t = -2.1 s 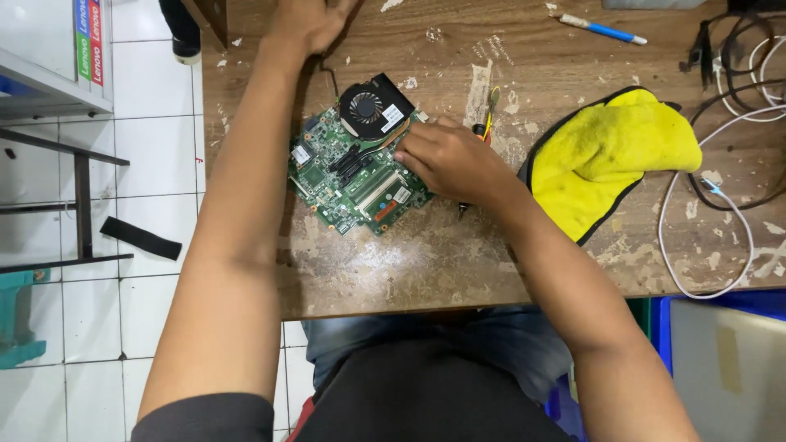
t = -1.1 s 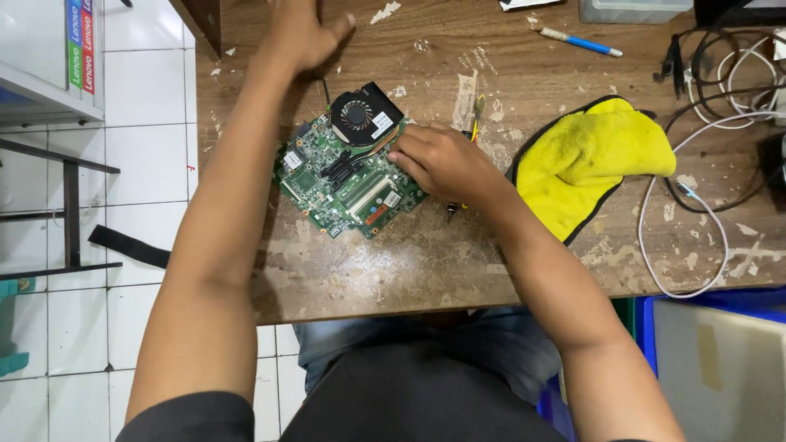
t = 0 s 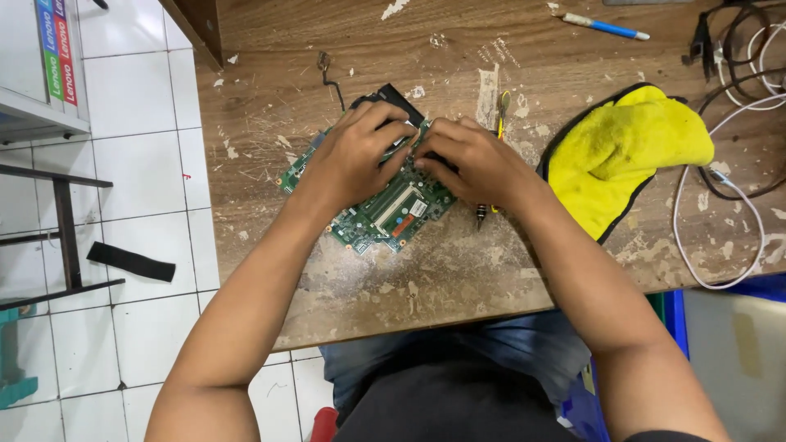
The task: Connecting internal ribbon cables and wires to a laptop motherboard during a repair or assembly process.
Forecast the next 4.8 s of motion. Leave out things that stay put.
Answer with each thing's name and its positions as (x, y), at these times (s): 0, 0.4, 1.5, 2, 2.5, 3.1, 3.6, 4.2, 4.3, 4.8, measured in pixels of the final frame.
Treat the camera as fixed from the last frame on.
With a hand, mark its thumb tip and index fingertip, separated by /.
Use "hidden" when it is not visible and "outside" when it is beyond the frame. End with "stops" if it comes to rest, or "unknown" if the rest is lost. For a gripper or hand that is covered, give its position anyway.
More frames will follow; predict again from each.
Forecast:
left hand: (405, 149)/(410, 137) (404, 155)/(408, 145) (399, 158)/(406, 146) (402, 159)/(406, 149) (400, 160)/(411, 148) (402, 160)/(410, 145) (402, 160)/(409, 147) (411, 159)/(413, 138) (411, 156)/(410, 125) (415, 150)/(415, 105)
right hand: (418, 165)/(421, 160) (424, 150)/(425, 148) (418, 155)/(422, 155) (419, 168)/(422, 169) (425, 180)/(425, 185) (413, 179)/(417, 183) (420, 166)/(426, 168) (418, 171)/(422, 167) (419, 172)/(424, 168) (426, 166)/(432, 160)

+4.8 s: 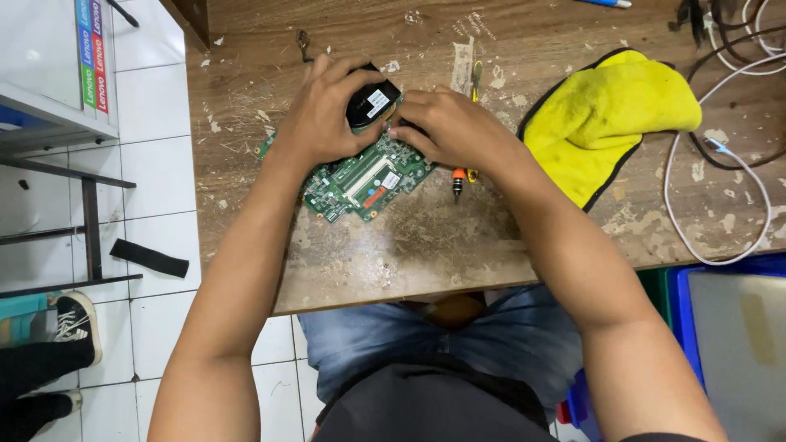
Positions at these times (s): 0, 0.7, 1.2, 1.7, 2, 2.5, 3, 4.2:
green laptop motherboard with black fan: (350, 147) (356, 165) stops
left hand: (384, 122)/(382, 78) (384, 116)/(401, 107) (390, 120)/(386, 101) (407, 159)/(409, 117) (408, 159)/(407, 116) (411, 150)/(404, 113) (409, 138)/(399, 113) (393, 111)/(387, 99)
right hand: (392, 134)/(399, 130) (400, 118)/(398, 122) (420, 111)/(417, 111) (427, 110)/(419, 108) (434, 110)/(426, 109) (428, 114)/(417, 115) (431, 113)/(421, 115) (426, 127)/(420, 129)

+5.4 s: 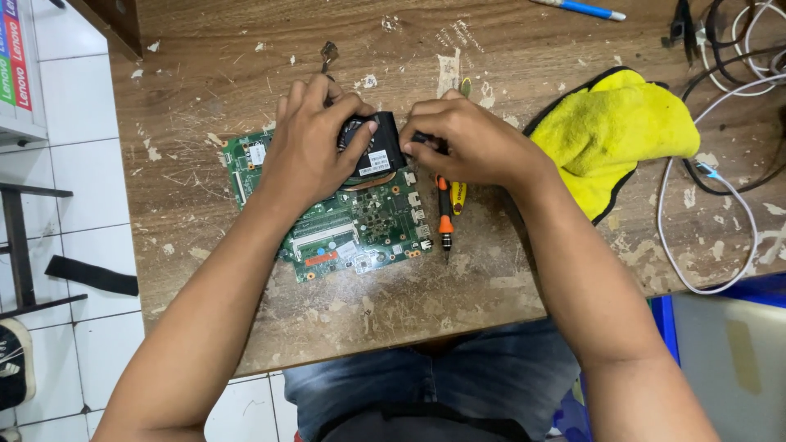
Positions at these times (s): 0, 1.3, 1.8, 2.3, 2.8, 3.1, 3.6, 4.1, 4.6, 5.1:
left hand: (375, 130)/(364, 113) (379, 148)/(382, 134) (378, 150)/(381, 134) (377, 147)/(381, 133) (376, 153)/(381, 132) (380, 159)/(381, 112) (381, 160)/(382, 110) (382, 159)/(380, 125) stops
right hand: (408, 152)/(405, 154) (406, 121)/(401, 119) (406, 115)/(402, 116) (407, 120)/(402, 123) (403, 121)/(399, 124) (385, 137)/(377, 134) (392, 132)/(387, 136) (410, 117)/(409, 118) (404, 115)/(404, 122) (404, 126)/(407, 136)

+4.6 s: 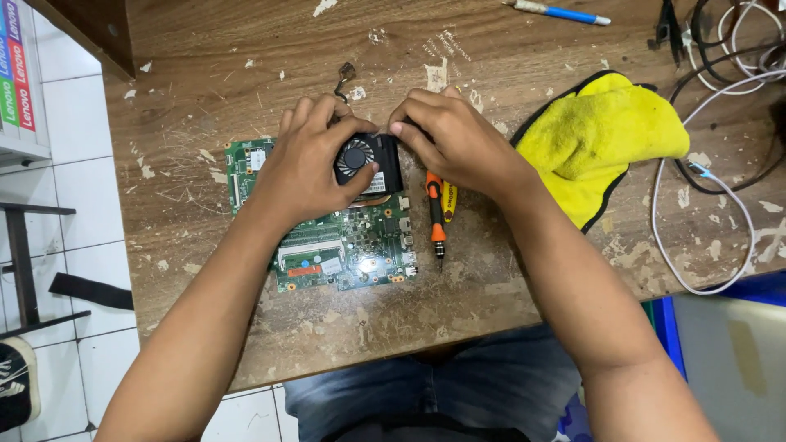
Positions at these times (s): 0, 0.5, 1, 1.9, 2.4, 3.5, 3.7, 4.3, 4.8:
right hand: (392, 126)/(393, 133) (394, 137)/(397, 146) (388, 146)/(398, 154) (387, 146)/(391, 150) (393, 145)/(392, 149) (400, 140)/(400, 142) (393, 134)/(392, 137) (396, 140)/(396, 144) (399, 143)/(400, 143)

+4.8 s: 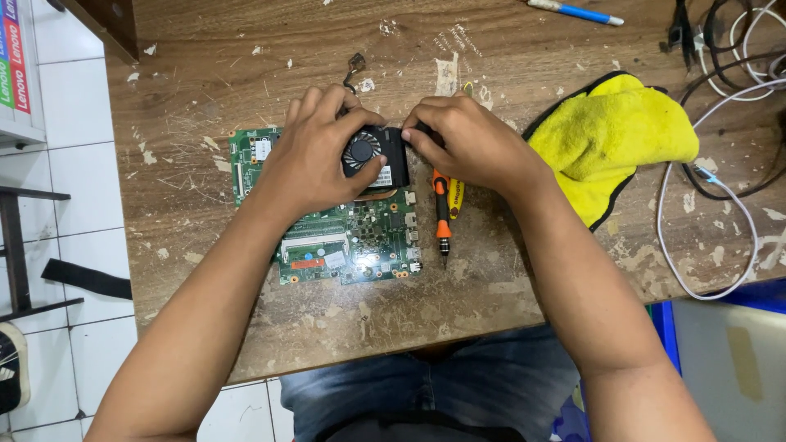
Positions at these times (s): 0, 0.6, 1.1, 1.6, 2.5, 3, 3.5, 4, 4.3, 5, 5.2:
left hand: (379, 164)/(378, 130) (384, 165)/(376, 124) (384, 168)/(379, 125) (385, 164)/(391, 130) (383, 165)/(397, 132) (378, 166)/(385, 135) (385, 184)/(384, 136) (383, 181)/(382, 135) (383, 181)/(385, 134) (391, 180)/(391, 129) (391, 180)/(390, 131)
right hand: (408, 138)/(408, 138) (413, 128)/(403, 121) (409, 132)/(398, 128) (408, 131)/(401, 125) (419, 128)/(418, 130) (410, 147)/(413, 143) (408, 152)/(412, 150) (410, 164)/(405, 159) (411, 170)/(407, 166) (416, 177)/(420, 182) (412, 180)/(406, 179)

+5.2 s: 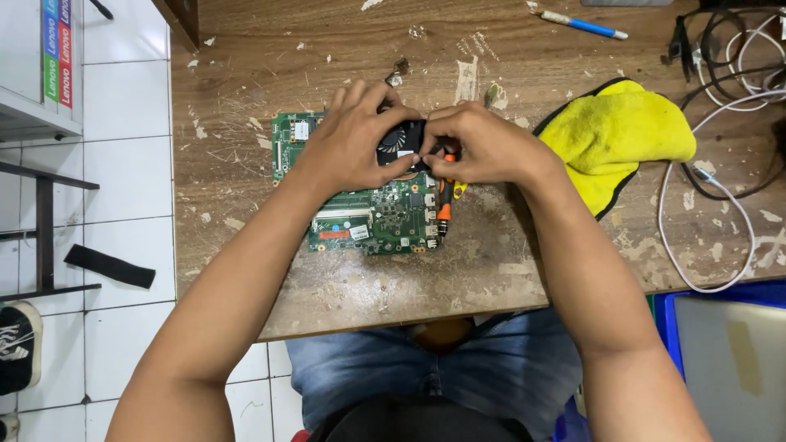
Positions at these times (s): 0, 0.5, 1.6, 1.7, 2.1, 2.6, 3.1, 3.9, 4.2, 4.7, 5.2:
left hand: (415, 163)/(416, 120) (413, 163)/(416, 119) (414, 164)/(415, 119) (415, 164)/(417, 118) (416, 167)/(416, 118) (416, 183)/(417, 113) (411, 161)/(403, 109) (408, 152)/(393, 105) stops
right hand: (434, 163)/(429, 162) (442, 156)/(442, 160) (440, 139)/(435, 139) (436, 132)/(435, 132) (428, 135)/(431, 133) (436, 147)/(428, 148) (435, 162)/(430, 164) (409, 173)/(408, 171) (417, 170)/(426, 169) (406, 175)/(404, 176) (388, 199)/(389, 196)

